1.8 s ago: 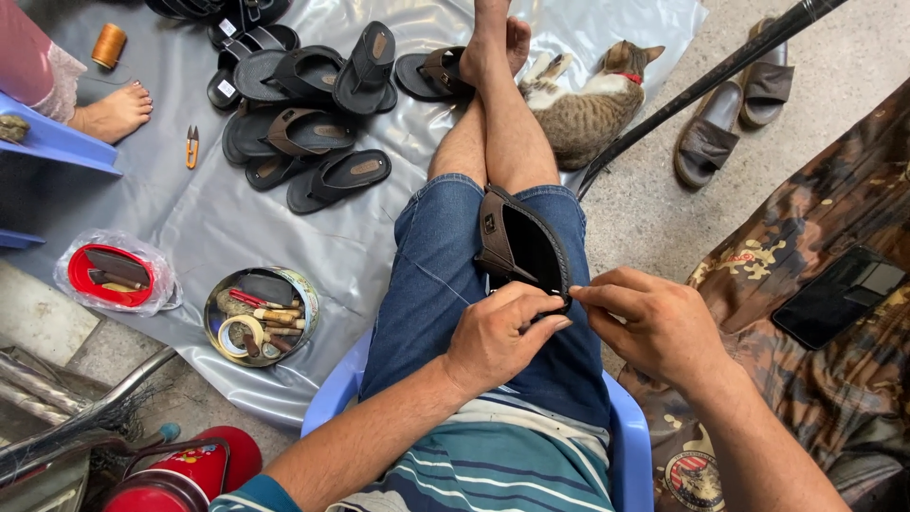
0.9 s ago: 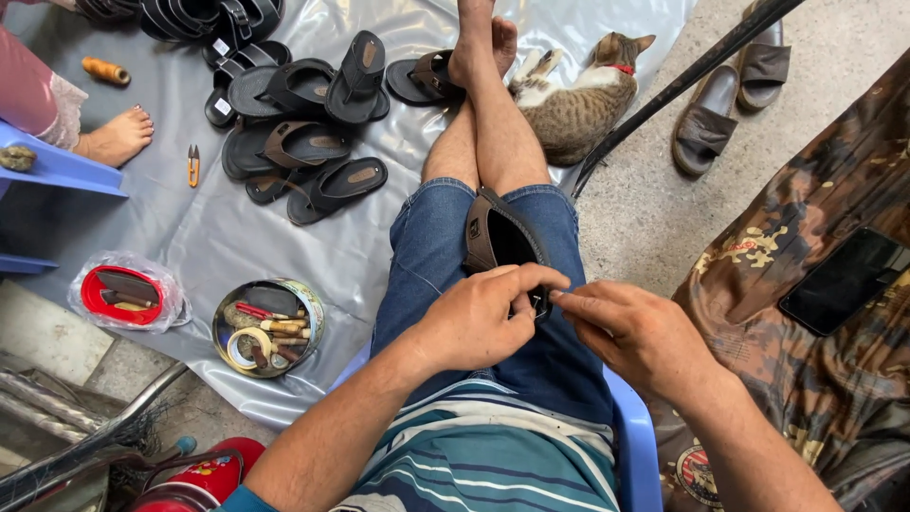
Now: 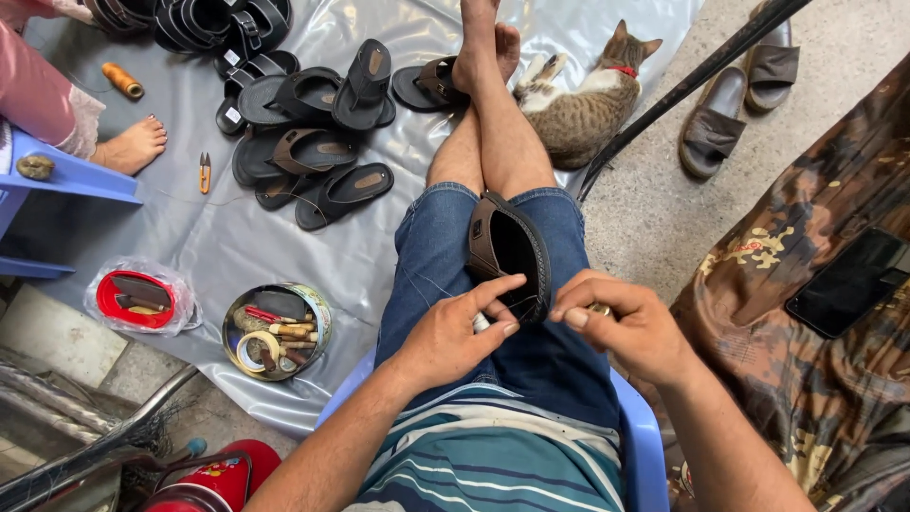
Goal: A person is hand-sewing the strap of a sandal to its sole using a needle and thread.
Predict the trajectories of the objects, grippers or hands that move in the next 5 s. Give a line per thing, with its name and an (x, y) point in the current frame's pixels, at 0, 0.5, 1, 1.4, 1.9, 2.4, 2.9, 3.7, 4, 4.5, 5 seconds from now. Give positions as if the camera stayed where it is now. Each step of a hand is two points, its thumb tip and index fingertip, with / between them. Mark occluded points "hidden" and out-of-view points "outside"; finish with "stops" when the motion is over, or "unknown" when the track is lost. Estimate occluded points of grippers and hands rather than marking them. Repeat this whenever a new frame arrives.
brown-strapped black sandal: (508, 253) (496, 255) (496, 255) (496, 255) (496, 255) (496, 255) (480, 253) (485, 255) (481, 256) (484, 260) (479, 250)
wooden-handled sewing awl: (597, 309) (597, 313) (598, 318) (586, 325) (574, 327) (548, 318) (516, 309) (526, 312) stops
thin sewing thread: (523, 302) (520, 303) (525, 314) (499, 313) (521, 322) (480, 297) (480, 305) (425, 310) (424, 314) (492, 324) (509, 316)
left hand: (509, 327)/(522, 277) (499, 292)/(509, 283) (493, 320)/(507, 319) (424, 295)/(445, 309) (503, 309)/(511, 296) (450, 297)/(455, 291) (497, 327)/(496, 301) (516, 325)/(518, 318) (516, 324)/(519, 318) (470, 328)/(475, 326) (498, 318)/(525, 286)
right hand: (565, 313)/(554, 311) (643, 268)/(646, 267) (570, 316)/(565, 281) (558, 321)/(550, 314) (542, 331)/(534, 325) (534, 319)/(514, 303) (544, 324)/(519, 308) (557, 333)/(530, 315) (544, 322)/(529, 312) (547, 324)/(528, 313) (547, 333)/(525, 311)

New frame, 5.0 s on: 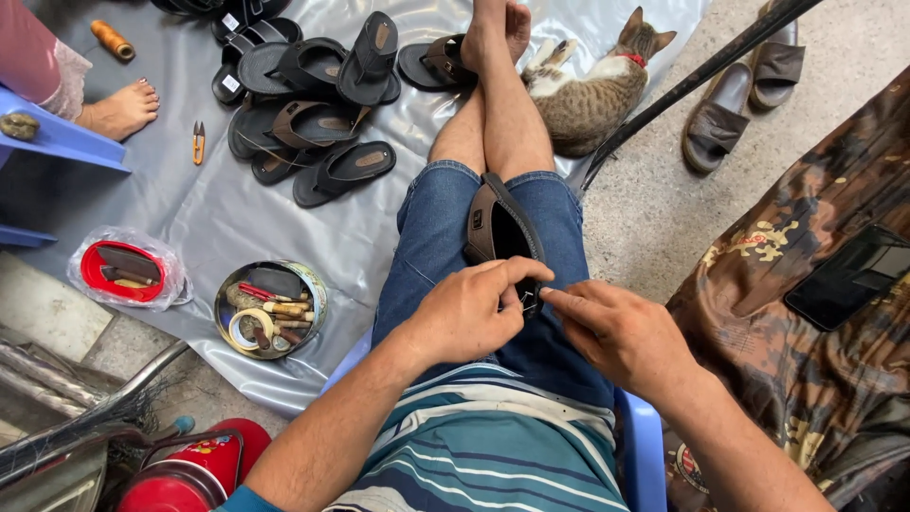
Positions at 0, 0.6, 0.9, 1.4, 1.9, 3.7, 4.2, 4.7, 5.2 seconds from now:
wooden-handled sewing awl: (542, 296) (599, 300) (642, 288) (615, 309) (591, 297) hidden (590, 300) (591, 303) (590, 280)
thin sewing thread: (528, 300) (555, 298) (568, 297) (560, 309) (524, 296) (552, 292) (537, 297) (539, 293) (494, 272)
left hand: (517, 302)/(545, 271) (518, 301)/(548, 273) (532, 315)/(547, 273) (534, 323)/(549, 285) (508, 327)/(523, 269) (500, 306)/(514, 301) (477, 333)/(502, 351) (528, 281)/(536, 269) (447, 241)/(450, 227)
right hand: (565, 319)/(544, 296) (565, 296)/(566, 289) (624, 267)/(613, 258) (578, 301)/(573, 304) (570, 297)/(554, 303) (822, 205)/(818, 182) (557, 299)/(552, 294) (559, 304)/(553, 293) (583, 285)/(561, 268)

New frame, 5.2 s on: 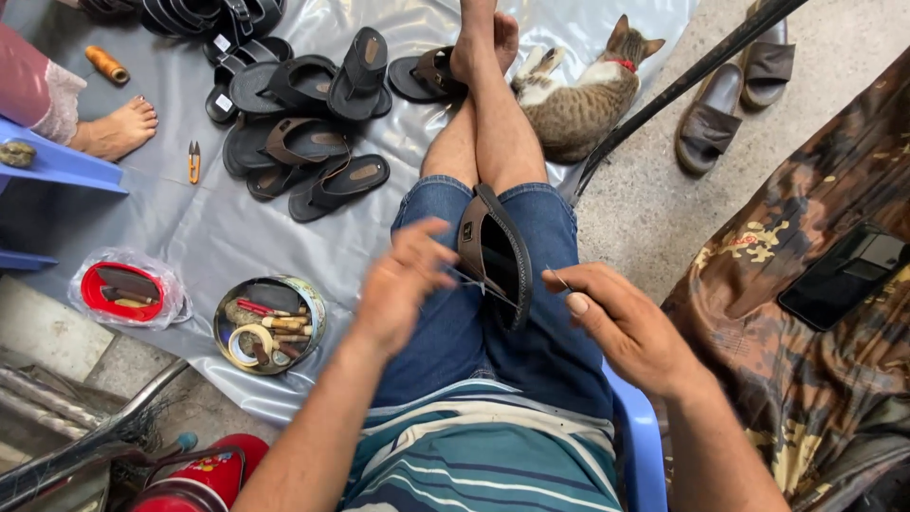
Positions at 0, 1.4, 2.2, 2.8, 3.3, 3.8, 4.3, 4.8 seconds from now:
wooden-handled sewing awl: (572, 292) (534, 306) (525, 322) (531, 320) (554, 324) (577, 329) (569, 328) (562, 328)
thin sewing thread: (481, 284) (430, 300) (418, 295) (509, 320) (509, 321) (510, 323) (504, 315) (506, 323)
left hand: (433, 255)/(436, 240) (524, 318)/(525, 309) (510, 331)/(512, 326) (504, 322)/(509, 301) (511, 315)/(539, 300) (495, 353)/(508, 300) (483, 309)/(490, 295) (475, 334)/(490, 340)
right hand: (564, 297)/(543, 280) (566, 324)/(540, 306) (543, 338)/(529, 325) (544, 336)/(532, 322) (619, 338)/(582, 297) (551, 328)/(548, 335) (671, 258)/(677, 252) (543, 324)/(534, 304)

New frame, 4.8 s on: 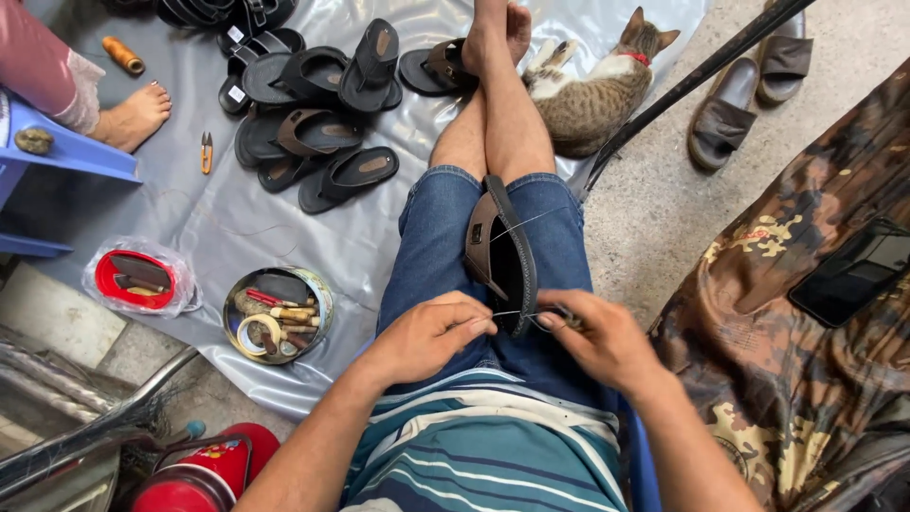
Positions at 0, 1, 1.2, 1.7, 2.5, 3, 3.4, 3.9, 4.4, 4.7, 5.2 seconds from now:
wooden-handled sewing awl: (567, 319) (587, 318) (570, 314) (530, 305) (533, 309) (536, 304) (551, 305) (570, 307) (589, 308) (584, 319) (549, 316)
thin sewing thread: (512, 313) (539, 308) (487, 297) (501, 307) (425, 299) (421, 300) (416, 294) (552, 309) (531, 309) stops
left hand: (481, 323)/(496, 329) (528, 335)/(533, 297) (431, 271)/(443, 254) (492, 315)/(500, 293) (524, 320)/(527, 313) (522, 321)/(526, 314) (524, 321)/(530, 312) (521, 309)/(551, 292) (511, 328)/(527, 283) (512, 337)/(521, 281) (500, 319)/(510, 274)
right hand: (549, 315)/(540, 295) (546, 324)/(553, 329) (560, 298)/(542, 287) (561, 320)/(534, 304) (563, 327)/(535, 310) (557, 323)/(542, 310) (559, 321)/(544, 307) (606, 337)/(575, 303) (553, 315)/(552, 303) (552, 325)/(552, 328) (517, 320)/(513, 308)

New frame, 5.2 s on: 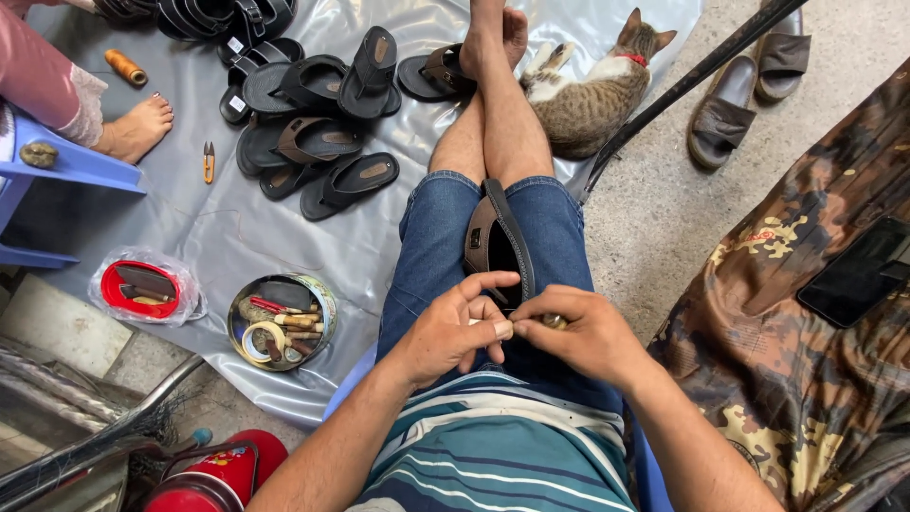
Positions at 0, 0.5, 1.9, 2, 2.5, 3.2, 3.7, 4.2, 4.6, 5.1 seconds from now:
wooden-handled sewing awl: (553, 320) hidden (588, 322) (577, 320) (532, 307) (536, 310) (540, 300) (540, 306) (568, 306) (604, 306)
thin sewing thread: (535, 310) (541, 306) (492, 292) (488, 291) (509, 316) (424, 302) (517, 322) (522, 309) (563, 300) (548, 303)
left hand: (504, 324)/(513, 278) (483, 330)/(503, 322) (513, 313)/(517, 311) (422, 261)/(431, 261) (520, 324)/(520, 306) (530, 323)/(530, 317) (506, 332)/(507, 327) (519, 317)/(526, 282) (523, 307)/(552, 287) (514, 323)/(533, 280)
right hand: (521, 325)/(516, 312) (715, 221)/(726, 207) (555, 319)/(545, 305) (568, 308)/(549, 284) (568, 327)/(537, 307) (559, 328)/(541, 312) (557, 318)/(544, 306) (560, 324)/(542, 308) (610, 334)/(581, 294) (575, 301)/(571, 310)

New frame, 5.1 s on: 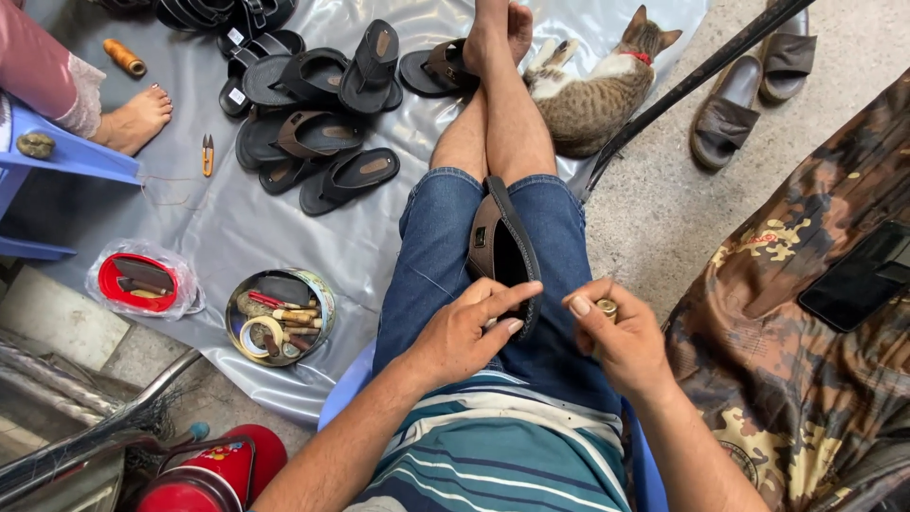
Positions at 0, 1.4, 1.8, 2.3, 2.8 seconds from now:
brown-strapped black sandal: (503, 245) (501, 250) (501, 250) (509, 255) (619, 119)
wooden-handled sewing awl: (606, 307) (577, 315) (575, 322) (594, 284) (637, 226)
thin sewing thread: (549, 303) (531, 309) (519, 313) (531, 315) (467, 239)
left hand: (515, 322)/(535, 280) (495, 329)/(509, 337) (515, 345)/(519, 295) (523, 323)/(531, 295) (426, 265)/(449, 274)
right hand: (576, 302)/(572, 311) (548, 306)/(545, 304) (553, 320)/(540, 313) (552, 282)/(549, 274) (614, 192)/(613, 211)

